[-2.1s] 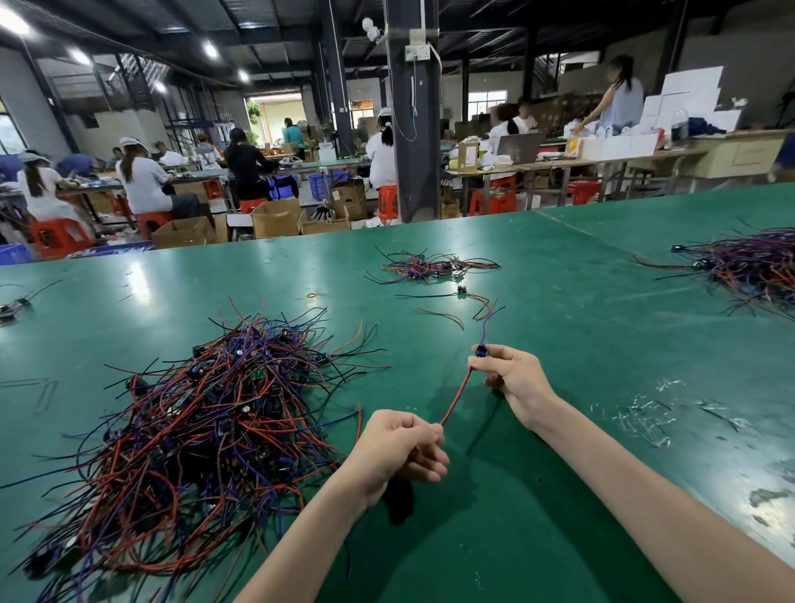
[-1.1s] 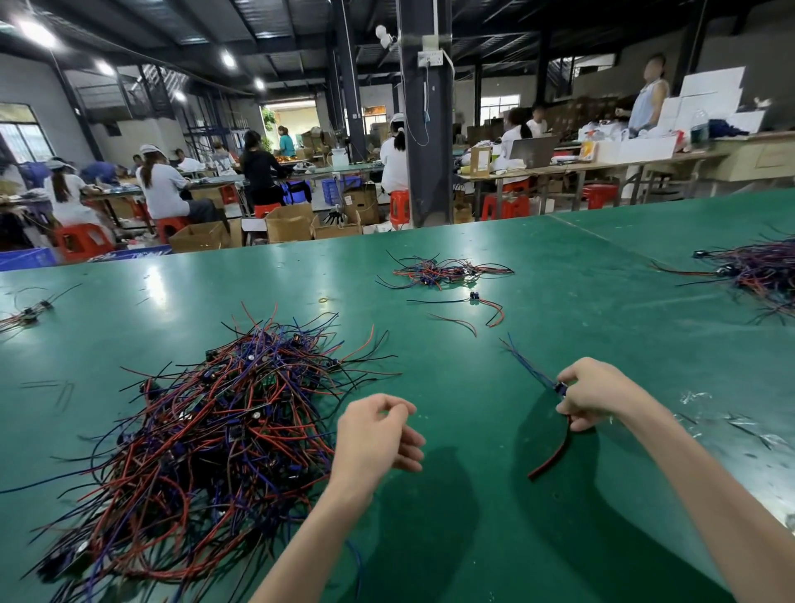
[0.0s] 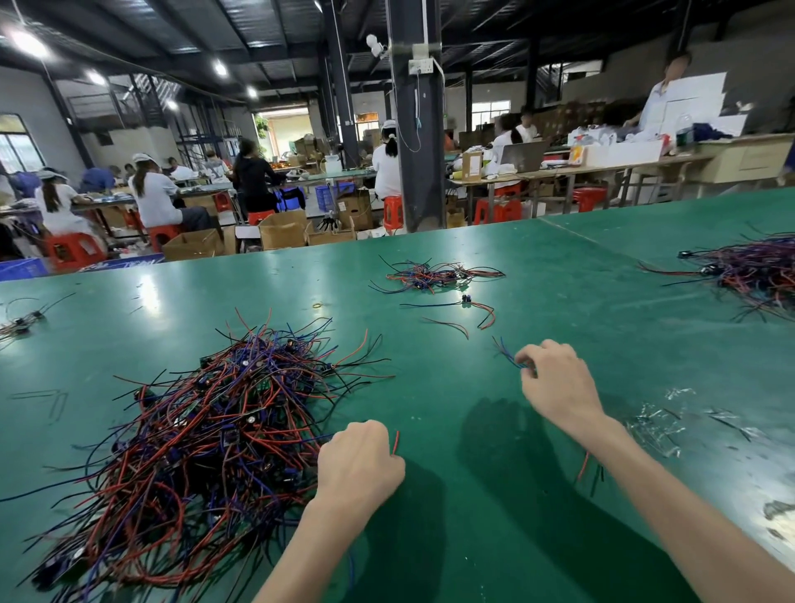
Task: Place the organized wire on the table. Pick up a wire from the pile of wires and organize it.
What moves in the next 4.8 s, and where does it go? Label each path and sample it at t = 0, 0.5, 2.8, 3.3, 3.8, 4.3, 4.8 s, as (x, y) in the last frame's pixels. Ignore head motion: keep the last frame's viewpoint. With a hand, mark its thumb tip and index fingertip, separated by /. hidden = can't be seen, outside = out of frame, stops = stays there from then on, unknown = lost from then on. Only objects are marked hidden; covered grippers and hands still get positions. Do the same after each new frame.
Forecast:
short loose red wire: (395, 445) (397, 409) (447, 316) stops
red and blue wire assembly with small black module: hidden hidden hidden (261, 363) (329, 292) (416, 390) (436, 416)
left hand: (386, 452)/(373, 458) (397, 413)/(403, 427) unknown
right hand: (531, 367)/(521, 355) (408, 443)/(409, 438) (283, 400)/(280, 385) (264, 372)/(250, 350) (323, 299)/(315, 286) (420, 388)/(411, 376) (438, 387)/(435, 383)

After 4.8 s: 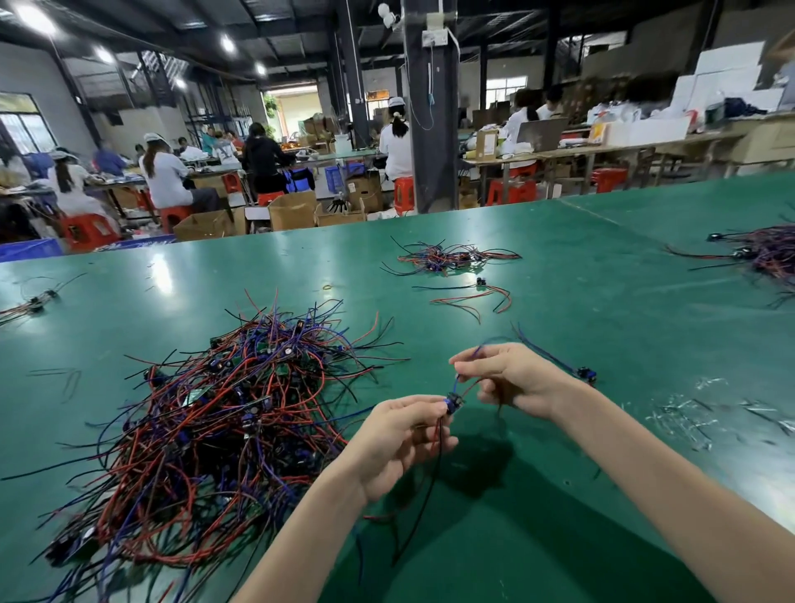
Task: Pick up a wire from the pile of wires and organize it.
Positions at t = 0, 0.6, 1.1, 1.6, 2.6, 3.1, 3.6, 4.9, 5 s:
red and blue wire assembly with small black module: (452, 402) (417, 380) (457, 396) (452, 404) (444, 411) (444, 426) (441, 428) (438, 447) (437, 444)
left hand: (445, 411)/(453, 408) (420, 386)/(426, 387) (436, 399)/(437, 400) (439, 385)/(454, 400) (436, 377)/(437, 377) (411, 371)/(418, 364) (387, 354)/(393, 353) (370, 357)/(374, 353) (367, 354)/(372, 352)
right hand: (454, 371)/(451, 367) (494, 341)/(497, 339) (444, 377)/(439, 393) (432, 381)/(429, 403) (435, 399)/(423, 406) (433, 414)/(433, 422) (429, 415)/(429, 431) (411, 426)/(419, 451) (410, 425)/(419, 449)

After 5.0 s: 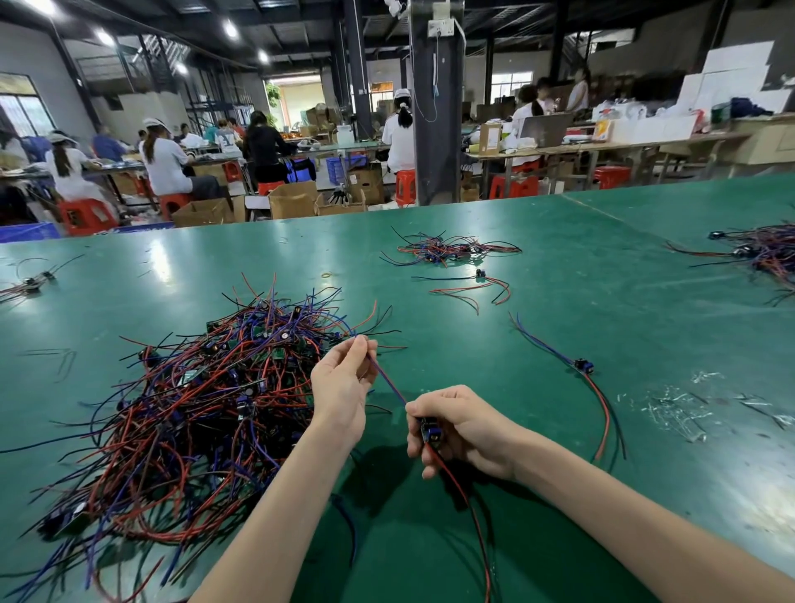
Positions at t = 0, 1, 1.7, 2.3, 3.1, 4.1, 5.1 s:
red and blue wire assembly with small black module: (431, 430) (430, 443) (444, 419) (434, 432) (469, 395) (442, 431) (423, 445)
left hand: (363, 339)/(368, 338) (368, 337)/(368, 338) (357, 332)/(361, 334) (376, 338)/(377, 345) (355, 332)/(358, 340) (347, 329)/(347, 337) (343, 332)/(344, 341)
right hand: (404, 411)/(413, 433) (401, 425)/(411, 443) (415, 401)/(422, 417) (407, 411)/(416, 427) (440, 379)/(448, 399) (408, 411)/(417, 434) (396, 419)/(403, 445)

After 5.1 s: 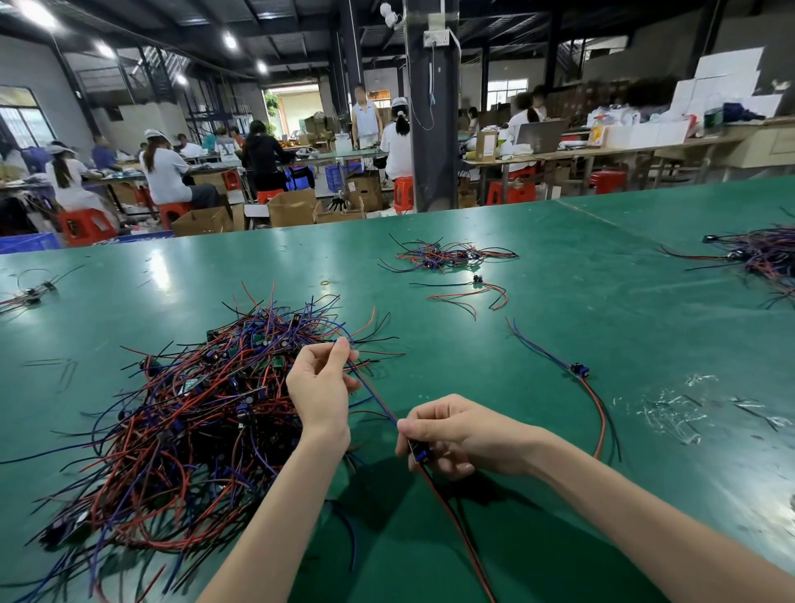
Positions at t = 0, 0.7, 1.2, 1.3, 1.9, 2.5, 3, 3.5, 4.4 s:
red and blue wire assembly with small black module: (421, 451) (405, 467) (399, 479) (399, 480) (406, 451) (452, 380) (446, 372) (455, 361) (481, 348)
left hand: (341, 340)/(342, 349) (355, 344)/(356, 354) (365, 343)/(364, 351) (368, 343)/(367, 349) (366, 351)/(372, 358) (450, 400)/(457, 404) (446, 397)/(455, 398) (456, 402)/(469, 400) (462, 410)/(463, 429)
right hand: (393, 426)/(401, 452) (396, 473)/(404, 464) (388, 483)/(408, 473) (387, 484)/(408, 473) (396, 458)/(410, 450) (438, 366)/(445, 373) (438, 395)/(426, 361) (446, 380)/(441, 350) (470, 364)/(470, 338)

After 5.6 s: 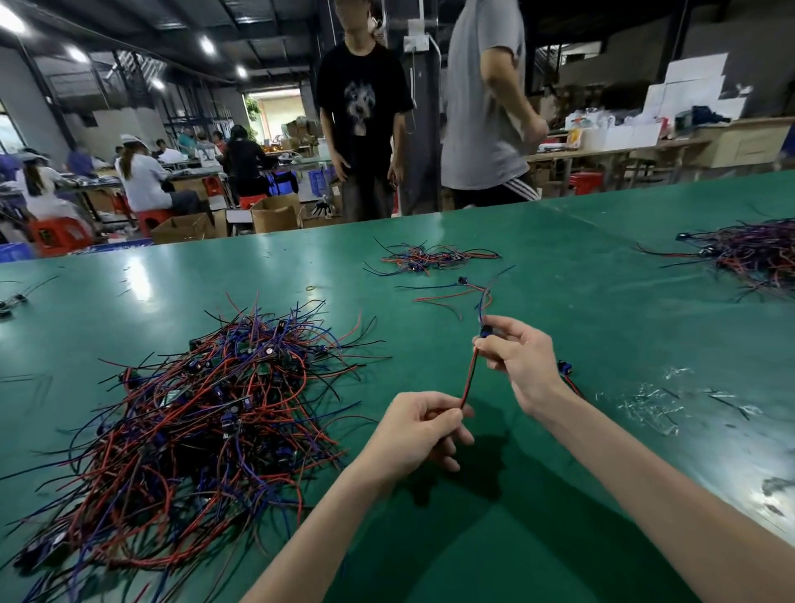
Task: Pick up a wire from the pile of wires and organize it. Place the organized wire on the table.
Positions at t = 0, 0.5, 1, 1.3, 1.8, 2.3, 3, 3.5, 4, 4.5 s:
red and blue wire assembly with small black module: (486, 332) (490, 337) (478, 320) (491, 316) (479, 332) (468, 334) (565, 352) (565, 356) (568, 362) (569, 366)
left hand: (458, 413)/(473, 415) (467, 421)/(483, 427) (433, 414)/(450, 435) (455, 418)/(472, 437) (469, 433)/(476, 451) (479, 421)/(489, 429) (503, 436)/(520, 447) (511, 432)/(513, 470) (508, 428)/(507, 468) (438, 367)/(441, 370)
right hand: (473, 346)/(475, 324) (482, 350)/(483, 331) (469, 332)/(472, 310) (481, 327)/(486, 306) (471, 342)/(473, 322) (458, 348)/(460, 326) (583, 363)/(561, 353) (559, 350)/(564, 358) (552, 357)/(569, 365) (519, 343)/(514, 335)

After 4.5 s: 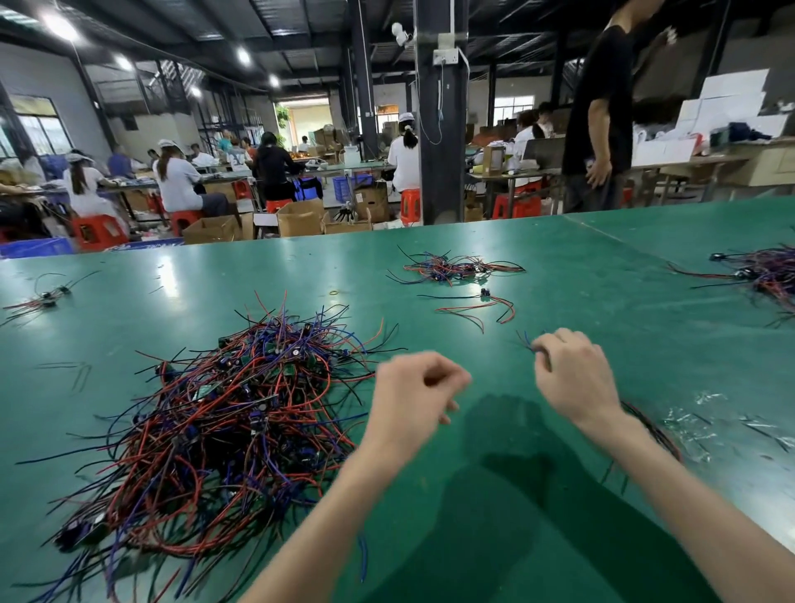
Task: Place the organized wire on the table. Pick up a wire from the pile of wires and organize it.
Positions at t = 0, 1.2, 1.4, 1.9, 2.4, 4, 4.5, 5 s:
red and blue wire assembly with small black module: hidden (385, 324) (439, 406) (449, 413) (452, 404) (595, 379) stops
red and blue wire assembly with small black module: hidden hidden hidden hidden hidden (262, 420) (280, 314) (397, 313)
left hand: (462, 377)/(465, 380) (359, 285)/(372, 280) (418, 366)/(428, 363) (443, 398)/(457, 401) (453, 422)/(450, 411) unknown
right hand: (543, 357)/(538, 350) (466, 385)/(456, 389) (445, 382)/(436, 402) (444, 404)/(443, 408) (451, 409)/(442, 399) (262, 423)/(255, 402) (285, 316)/(279, 316) (405, 303)/(398, 313)

